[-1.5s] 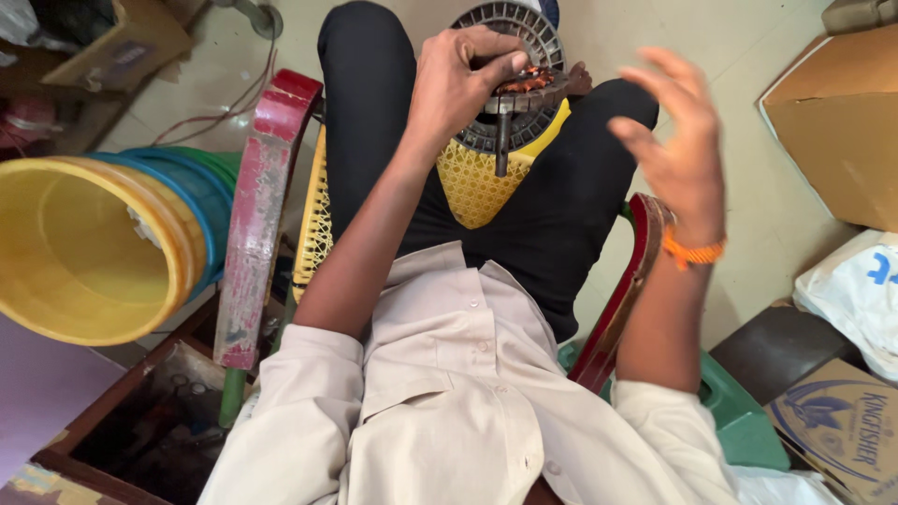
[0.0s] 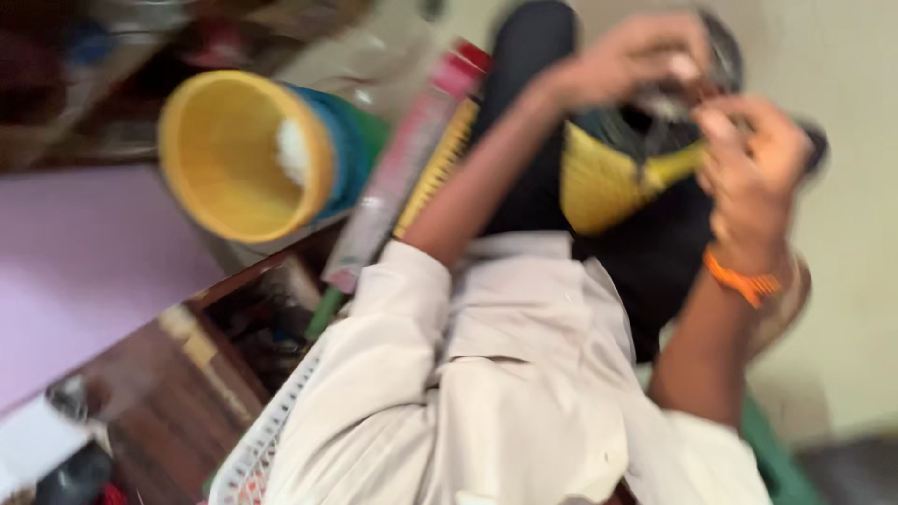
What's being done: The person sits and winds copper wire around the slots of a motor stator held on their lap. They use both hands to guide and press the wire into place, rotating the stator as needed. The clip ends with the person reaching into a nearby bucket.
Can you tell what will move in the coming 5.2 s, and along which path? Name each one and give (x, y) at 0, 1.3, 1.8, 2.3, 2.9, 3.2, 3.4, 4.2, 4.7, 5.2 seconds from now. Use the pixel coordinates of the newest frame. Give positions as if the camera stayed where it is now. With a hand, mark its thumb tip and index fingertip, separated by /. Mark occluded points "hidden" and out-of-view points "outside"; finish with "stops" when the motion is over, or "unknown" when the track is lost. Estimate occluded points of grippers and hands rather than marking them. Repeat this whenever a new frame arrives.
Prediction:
motor stator with copper coils: (671, 95) (690, 116) stops
thin copper wire: hidden (694, 179) hidden hidden (657, 145) (704, 174) (722, 131) (685, 128) (665, 126) (684, 178)
left hand: (693, 69)/(700, 74) (678, 138)/(688, 92) (680, 131)/(687, 88) (712, 78)/(710, 77) (676, 108)/(691, 79) (683, 133)/(695, 82) (677, 133)/(685, 91) (715, 80)/(704, 70) (680, 88)/(690, 80) (679, 134)/(693, 87)
right hand: (712, 121)/(708, 127) (701, 184)/(703, 184) (770, 76)/(769, 88) unknown

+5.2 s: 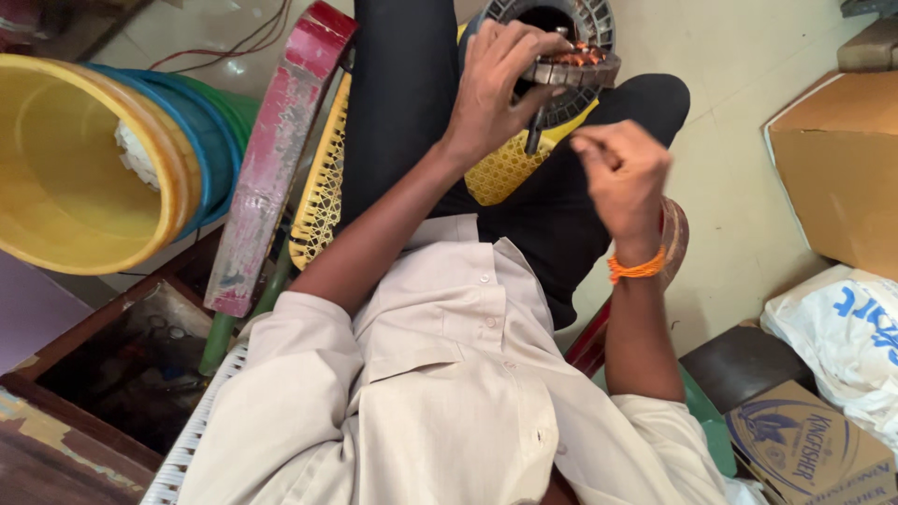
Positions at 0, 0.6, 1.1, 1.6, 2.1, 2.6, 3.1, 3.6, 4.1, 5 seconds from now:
thin copper wire: (567, 135) (580, 49) (565, 67) (551, 82) (562, 138) (588, 117) hidden hidden hidden (581, 77)
left hand: (557, 90)/(562, 41) (556, 90)/(554, 47) (582, 41)/(572, 20) (558, 50)/(564, 46) (568, 98)/(576, 41) (561, 92)/(564, 46) (551, 96)/(562, 51) stops
right hand: (578, 139)/(581, 135) (602, 45)/(603, 48) (591, 10)/(616, 16) (562, 99)/(563, 89) (575, 143)/(578, 143) (601, 123)/(606, 120) (593, 174)/(599, 170) (678, 180)/(679, 186) (678, 217)/(684, 206) (598, 75)/(594, 83)

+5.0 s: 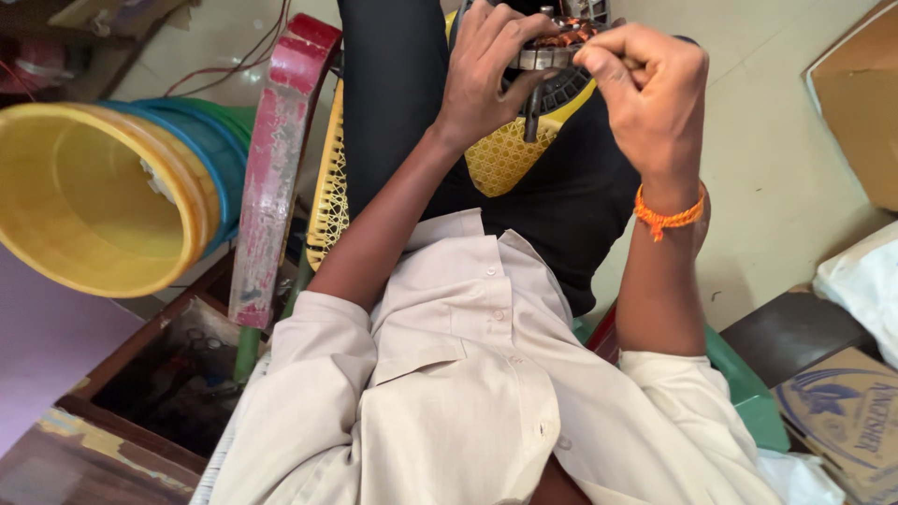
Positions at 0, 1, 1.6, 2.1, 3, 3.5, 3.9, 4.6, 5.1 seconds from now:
thin copper wire: (572, 53) (540, 62) (565, 54) (590, 46) (558, 58) (543, 64) (551, 52) (569, 28) (553, 54)
left hand: (546, 71)/(548, 25) (543, 25)/(550, 7) (545, 72)/(542, 17) (551, 73)/(541, 27) (565, 20)/outside (550, 22)/(557, 10) (545, 41)/(549, 11) (554, 69)/(546, 28) (577, 11)/outside
right hand: (589, 50)/(587, 58) (552, 74)/(555, 66) (539, 119)/(538, 113) (607, 53)/(611, 61) outside (551, 74)/(558, 69) (542, 110)/(542, 105) (594, 28)/(599, 31) outside

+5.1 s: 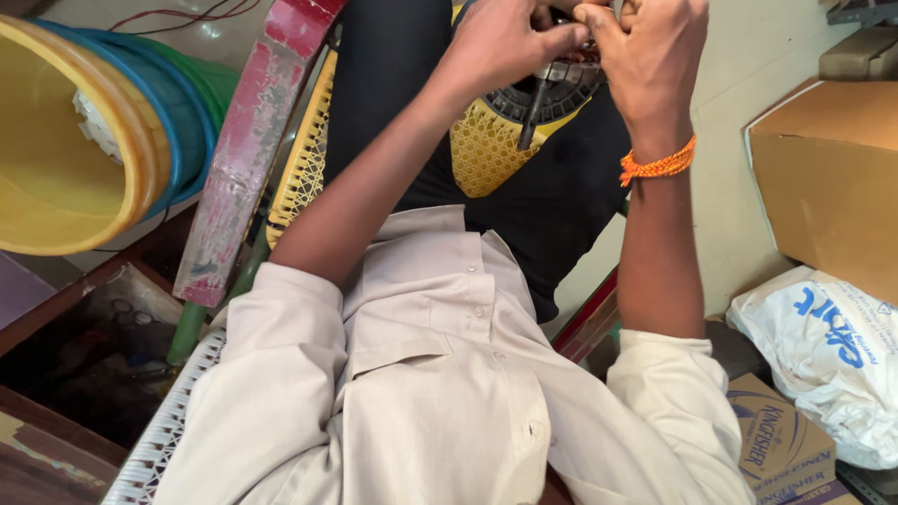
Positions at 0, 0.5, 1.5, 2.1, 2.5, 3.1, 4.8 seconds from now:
thin copper wire: (558, 65) (540, 84) hidden hidden (541, 83) hidden hidden
left hand: (584, 28)/(571, 9) (557, 35)/(562, 29) (554, 79)/(556, 37) (566, 35)/(566, 26) (557, 38)/(562, 33) (550, 82)/(560, 32) (579, 30)/(563, 13)
right hand: (590, 9)/(609, 15) (539, 101)/(550, 103) (610, 16)/(623, 26) (590, 22)/(621, 37) (536, 105)/(544, 105) (599, 116)/(605, 117) outside/(611, 6)

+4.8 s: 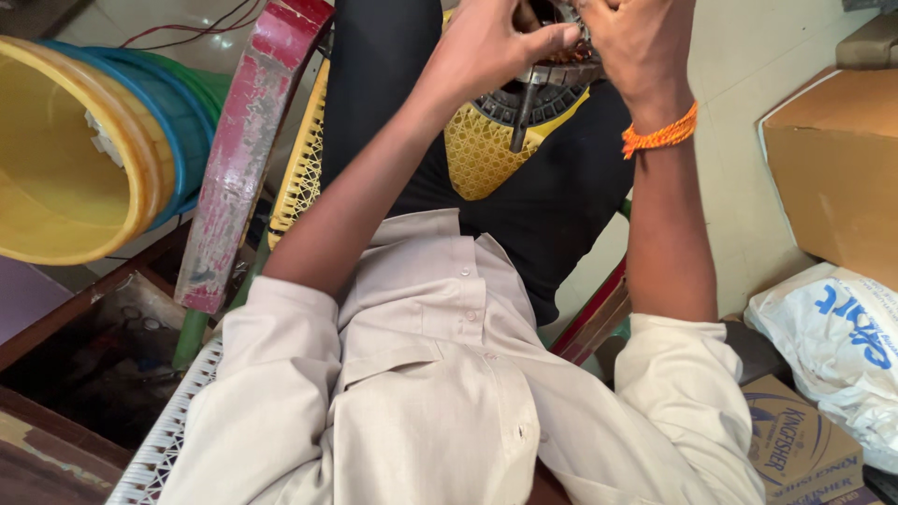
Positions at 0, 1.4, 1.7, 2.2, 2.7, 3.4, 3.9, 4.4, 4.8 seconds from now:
thin copper wire: hidden (573, 48) (565, 49) (554, 51) (533, 73) (554, 60) (570, 51) (566, 65) (562, 75)
left hand: (568, 29)/(551, 12) (543, 83)/(540, 40) (547, 84)/(544, 38) (558, 36)/(565, 26) (540, 43)/(550, 30) (551, 82)/(552, 31) (546, 82)/(543, 36) (569, 34)/(557, 20) (542, 36)/(547, 17)
right hand: outside/(600, 2) (590, 60)/(595, 60) outside (569, 52)/(582, 53) (526, 93)/(540, 95) (589, 139)/(593, 134) (584, 51)/(592, 55) (585, 17)/(578, 16) (579, 84)/(583, 83)

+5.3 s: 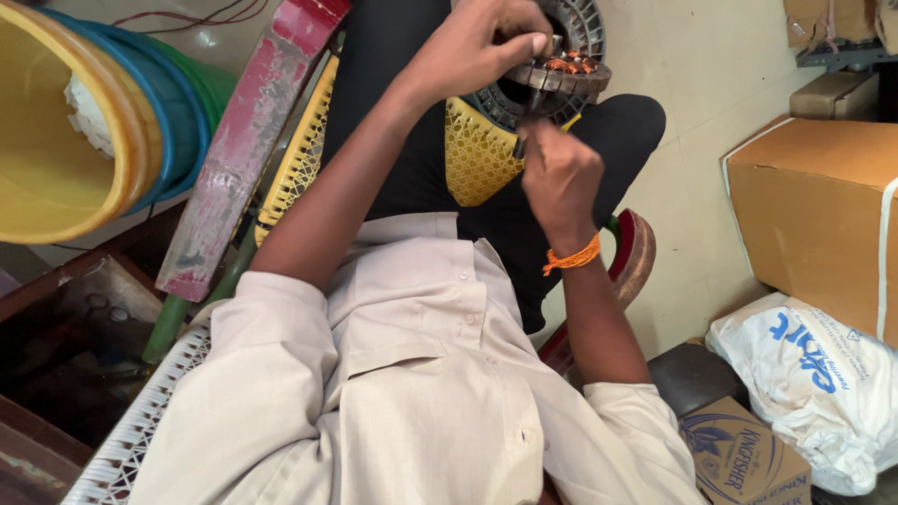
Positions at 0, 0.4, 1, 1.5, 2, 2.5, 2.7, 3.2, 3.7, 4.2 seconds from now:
motor stator with copper coils: (558, 74) (560, 77) (560, 82) (563, 82) (558, 76) (549, 76) (554, 75) (547, 74) (544, 74) (538, 73)
thin copper wire: (536, 101) hidden hidden hidden (565, 62) (571, 69) (541, 87) hidden hidden hidden
left hand: (545, 50)/(552, 37) (550, 99)/(560, 53) (547, 98)/(554, 57) (558, 48)/(568, 39) (554, 75)/(575, 31) (558, 52)/(569, 41) (552, 52)/(562, 43) (528, 105)/(548, 25) (520, 94)/(532, 53) (531, 90)/(531, 48)
right hand: (527, 131)/(526, 126) (566, 145)/(567, 145) (595, 26)/(598, 29) (584, 24)/(596, 22) (574, 58)/(580, 67) (576, 77)/(579, 81) (544, 101)/(554, 102) (507, 124)/(510, 118) (542, 158)/(551, 162) (584, 55)/(593, 77)

